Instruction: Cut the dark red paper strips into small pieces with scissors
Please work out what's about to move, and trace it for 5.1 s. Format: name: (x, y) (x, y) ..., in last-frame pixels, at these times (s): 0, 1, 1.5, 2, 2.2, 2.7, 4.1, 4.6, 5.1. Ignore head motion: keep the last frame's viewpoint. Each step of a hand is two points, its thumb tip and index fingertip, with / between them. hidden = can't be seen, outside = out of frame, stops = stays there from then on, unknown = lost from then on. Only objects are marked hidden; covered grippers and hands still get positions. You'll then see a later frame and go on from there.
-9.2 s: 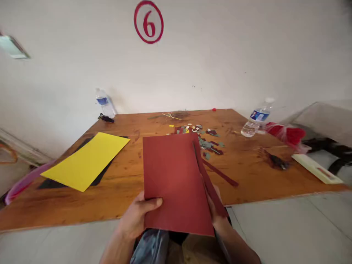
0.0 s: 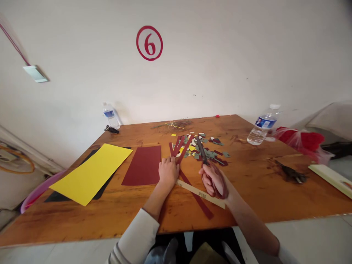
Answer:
scissors with red handles: (207, 164) hidden hidden hidden (217, 163) (214, 164) (210, 165) (212, 164) (215, 164)
long dark red paper strip: (195, 194) (179, 204) (191, 217) (193, 236) (184, 223) hidden hidden hidden hidden
tan-backed paper strip marked P180: (201, 194) (187, 203) (197, 218) (203, 238) (200, 196) (173, 158) hidden hidden hidden
bunch of dark red paper strips: (180, 150) (175, 158) (175, 158) (175, 158) (175, 158) (178, 153) (155, 157) stops
left hand: (176, 165)/(175, 161) (173, 189)/(182, 187) (192, 253)/(196, 210) (190, 235)/(202, 229) (172, 191)/(181, 178) (177, 163)/(171, 156) (153, 157)/(155, 152) (195, 151)/(191, 143) (191, 161)/(191, 157)

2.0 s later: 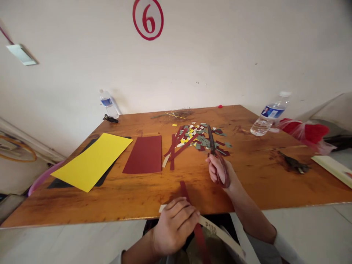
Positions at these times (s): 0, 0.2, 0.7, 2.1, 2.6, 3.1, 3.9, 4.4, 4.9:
scissors with red handles: hidden (220, 153) (216, 154) (212, 154) (214, 154) (217, 153) (214, 154) (216, 153) (213, 154)
long dark red paper strip: (194, 221) (187, 210) hidden hidden hidden hidden hidden hidden hidden
tan-backed paper strip marked P180: (205, 223) (204, 184) (174, 148) hidden hidden hidden hidden hidden hidden
bunch of dark red paper strips: (176, 148) (176, 148) (179, 143) (155, 147) stops
pile of colored paper scraps: (199, 137) (199, 137) (199, 137) (199, 137) (199, 136) (199, 139) (198, 144) stops
left hand: (191, 220)/(203, 215) (173, 180)/(183, 167) (178, 153)/(172, 146) (153, 146)/(155, 142) (196, 141)/(192, 133) (191, 151)/(192, 147) (190, 139)/(191, 140) (195, 146)/(199, 147) (199, 145)/(200, 144)

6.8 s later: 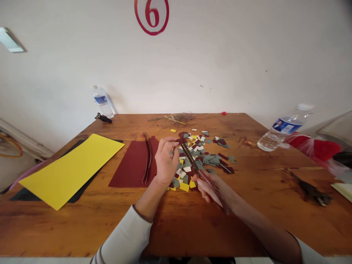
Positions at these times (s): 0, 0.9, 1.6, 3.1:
small dark red paper piece: (181, 141) (179, 147) (181, 146) (181, 149)
left hand: (175, 146)/(179, 147) (185, 148)/(176, 150) (184, 148)/(177, 148) (181, 149)/(180, 152)

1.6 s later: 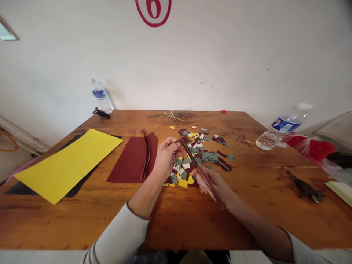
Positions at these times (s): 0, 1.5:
right hand: (190, 176)/(198, 182) (193, 169)/(204, 180)

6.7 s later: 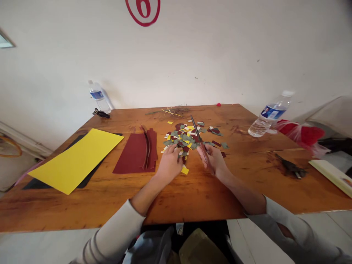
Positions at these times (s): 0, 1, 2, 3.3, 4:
left hand: (181, 160)/(184, 150) (180, 151)/(182, 148) (170, 141)/(173, 139) (173, 145)/(177, 147) (181, 150)/(188, 148)

